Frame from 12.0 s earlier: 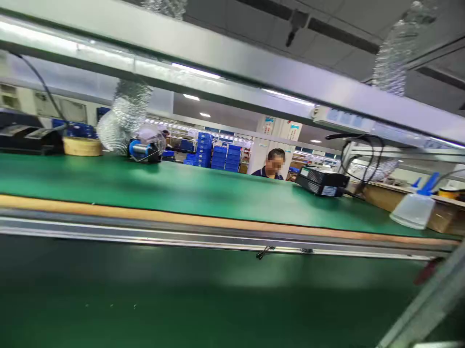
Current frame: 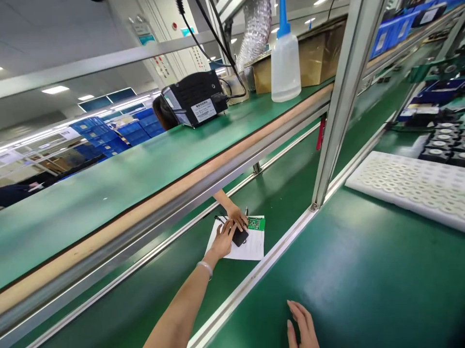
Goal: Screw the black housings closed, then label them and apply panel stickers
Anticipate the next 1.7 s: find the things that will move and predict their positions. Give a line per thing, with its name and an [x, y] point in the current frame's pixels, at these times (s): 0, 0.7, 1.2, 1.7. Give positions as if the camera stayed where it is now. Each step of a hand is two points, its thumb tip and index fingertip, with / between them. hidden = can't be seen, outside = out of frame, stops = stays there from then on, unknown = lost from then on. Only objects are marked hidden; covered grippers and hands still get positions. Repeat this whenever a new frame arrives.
white paper sheet: [238, 242] [246, 236] [248, 232] [251, 236]
black housing with cables: [239, 235] [247, 228] [251, 224] [255, 220]
green circuit board with cables: [256, 223] [256, 223] [256, 223] [259, 196]
gray pen: hidden hidden [268, 221] [261, 247]
left hand: [228, 243]/[237, 225] [247, 229]/[247, 220] [238, 229]/[251, 208] [244, 227]/[251, 210]
right hand: [289, 312]/[284, 298] [288, 289]/[284, 283] [265, 218]/[268, 218] [253, 243]/[252, 247]

